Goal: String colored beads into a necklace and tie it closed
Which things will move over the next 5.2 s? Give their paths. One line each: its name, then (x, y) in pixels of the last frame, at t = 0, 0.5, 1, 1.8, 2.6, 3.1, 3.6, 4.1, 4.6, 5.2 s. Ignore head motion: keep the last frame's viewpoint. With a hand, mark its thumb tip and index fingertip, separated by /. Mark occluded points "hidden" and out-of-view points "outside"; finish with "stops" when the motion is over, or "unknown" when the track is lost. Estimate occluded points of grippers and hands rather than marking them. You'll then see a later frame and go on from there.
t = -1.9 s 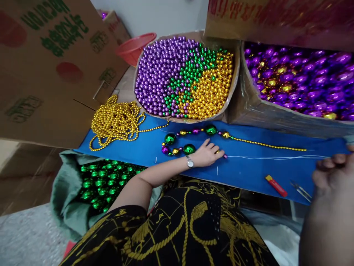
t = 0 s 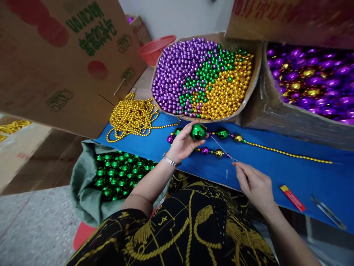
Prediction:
long beading needle: (222, 150) (223, 149) (222, 151) (225, 153) (225, 145) (247, 141) (245, 141) (246, 141) (241, 140) (247, 139)
large green bead: (199, 132) (201, 131) (204, 132) (214, 141) (228, 152) (249, 151) (247, 150) (248, 150) (244, 149) (249, 149)
left hand: (193, 125)/(199, 122) (211, 140)/(204, 120) (214, 140)/(207, 120) (218, 148)/(215, 128) (222, 146)/(226, 124) (202, 105)/(203, 104) (202, 104)/(204, 102) (210, 102)/(214, 98) (211, 104)/(213, 101) (206, 102)/(210, 99)
right hand: (237, 170)/(233, 165) (237, 169)/(233, 165) (235, 169)/(233, 165) (233, 165)/(229, 160) (235, 160)/(232, 163) (249, 163)/(248, 166) (249, 162)/(247, 164) (250, 162)/(248, 164) (246, 162)/(245, 164) (250, 162)/(248, 163)

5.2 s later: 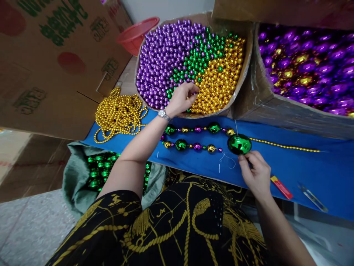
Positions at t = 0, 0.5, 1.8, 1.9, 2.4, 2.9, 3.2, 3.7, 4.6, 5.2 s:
long beading needle: (237, 134) (239, 134) (232, 135) (231, 135) (248, 132) (248, 136) (247, 151) (265, 147) (253, 135) (239, 139)
large green bead: (239, 144) (240, 144) (234, 142) (233, 142) (248, 142) (248, 144) (242, 146) (252, 152) (241, 155) (241, 155)
small gold bead: hidden (196, 92) (228, 111) (229, 112) (253, 109) (261, 113) (257, 139) hidden hidden hidden
purple oval bead: hidden hidden hidden hidden hidden hidden hidden hidden (253, 105) (242, 112)
left hand: (194, 97)/(198, 93) (193, 96)/(197, 95) (228, 107)/(225, 110) (229, 108)/(224, 111) (251, 109)/(246, 108) (259, 109)/(254, 110) (258, 140)/(252, 137) (317, 130)/(306, 131) (257, 96)/(253, 97) (244, 105)/(237, 109)
right hand: (240, 157)/(238, 159) (242, 157)/(240, 159) (240, 155)/(236, 154) (239, 156)/(235, 153) (252, 156)/(247, 155) (255, 159)/(250, 157) (249, 156)/(248, 152) (266, 150)/(257, 147) (256, 158)/(250, 153) (246, 159)/(240, 155)

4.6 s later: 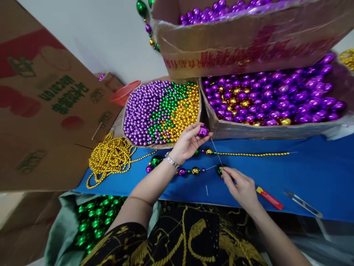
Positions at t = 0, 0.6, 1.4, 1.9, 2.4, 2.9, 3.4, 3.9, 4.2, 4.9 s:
long beading needle: (217, 152) (208, 158) (214, 150) (211, 150) (210, 151) (205, 152) (204, 152) (206, 153) (216, 153) (239, 160)
large green bead: (220, 171) (220, 171) (220, 171) (220, 171) (220, 171) (220, 171) (220, 171) (220, 171) (219, 171) (214, 179)
purple oval bead: (203, 132) (198, 138) (219, 161) (216, 162) (216, 162) (211, 162) (210, 162) (212, 162) (222, 160) hidden
small green bead: hidden hidden hidden hidden hidden hidden (186, 128) (196, 137) (206, 143) hidden
left hand: (201, 126)/(202, 126) (196, 133)/(195, 136) (186, 133)/(187, 129) (165, 132)/(167, 131) (179, 130)/(180, 130) (171, 125)/(173, 125) (184, 127)/(187, 126) (195, 136)/(194, 137) (209, 146)/(208, 140) (238, 166)/(237, 169)
right hand: (224, 173)/(220, 169) (217, 176)/(212, 173) (221, 172)/(219, 169) (219, 172)/(217, 169) (218, 172)/(217, 170) (215, 172)/(213, 169) (214, 172)/(211, 170) (216, 173)/(214, 171) (226, 170)/(224, 167) (243, 165)/(242, 163)

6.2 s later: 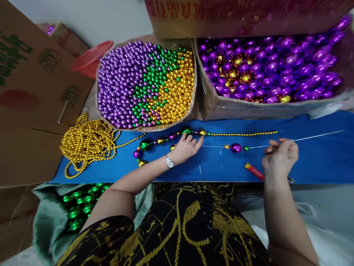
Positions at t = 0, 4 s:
long beading needle: (311, 137) (192, 151)
small gold bead: (226, 147) (190, 153)
purple oval bead: (236, 149) (198, 153)
small green bead: (246, 149) (207, 154)
left hand: (193, 146)/(203, 139) (110, 168)/(112, 155)
right hand: (293, 138)/(282, 141) (203, 167)/(198, 163)

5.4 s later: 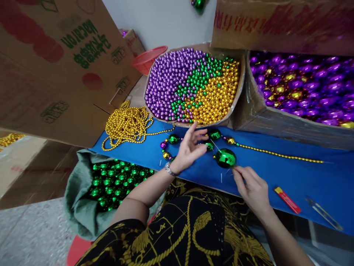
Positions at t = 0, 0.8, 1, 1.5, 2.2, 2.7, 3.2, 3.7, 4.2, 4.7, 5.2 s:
long beading needle: (219, 151) (241, 144) (240, 144) (242, 146) (251, 159) (264, 152) (270, 160) (270, 162) (243, 145) (244, 149) (241, 144)
large green bead: (225, 158) (241, 158) (240, 155) (242, 158) (246, 160) (245, 163) (240, 165) stops
small gold bead: hidden (228, 106) (235, 125) (238, 131) (252, 150) (255, 156) (258, 162) (262, 168) hidden hidden hidden
purple oval bead: hidden hidden hidden hidden hidden hidden hidden (305, 90) (234, 124) (238, 132) (243, 147)
left hand: (208, 149)/(202, 125) (226, 109)/(226, 106) (235, 124)/(233, 122) (242, 133)/(238, 128) (257, 149)/(252, 149) (268, 147)/(263, 148) (295, 102)/(296, 99) (298, 100)/(309, 91) (236, 121)/(234, 119) (246, 138)/(240, 128) (236, 129)/(235, 122)
right hand: (234, 173)/(230, 169) (255, 171)/(251, 167) (254, 170)/(251, 166) (258, 174)/(254, 169) (254, 170)/(254, 169) (266, 164)/(264, 156) (269, 161)/(264, 160) (268, 165)/(260, 158) (256, 168)/(251, 158) (255, 166)/(249, 159) (253, 165)/(249, 157)

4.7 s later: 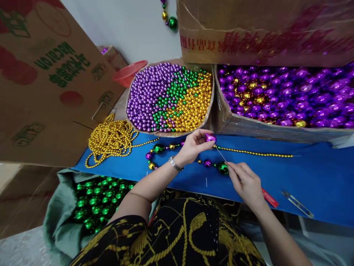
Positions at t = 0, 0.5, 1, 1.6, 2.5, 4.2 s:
multicolored bead necklace: (201, 148) (201, 148) (201, 148) (201, 148) (201, 148) (197, 141)
long beading needle: (220, 153) (216, 148) (216, 147) (217, 148) (221, 149) (352, 185)
large green bead: (223, 169) (223, 169) (223, 169) (223, 169) (223, 169) (213, 173)
small gold bead: hidden hidden hidden hidden (233, 174) (223, 170)
purple oval bead: (210, 139) (218, 151) (223, 157) (224, 157) (230, 157) (229, 165)
left hand: (216, 144)/(212, 135) (207, 136)/(208, 130) (174, 114)/(178, 114) (206, 130)/(207, 129) (213, 138)/(216, 131) (242, 161)/(241, 165)
right hand: (229, 169)/(224, 162) (228, 167)/(224, 160) (229, 167)/(226, 162) (229, 168)/(226, 162) (237, 168)/(234, 162) (353, 170)/(346, 183)

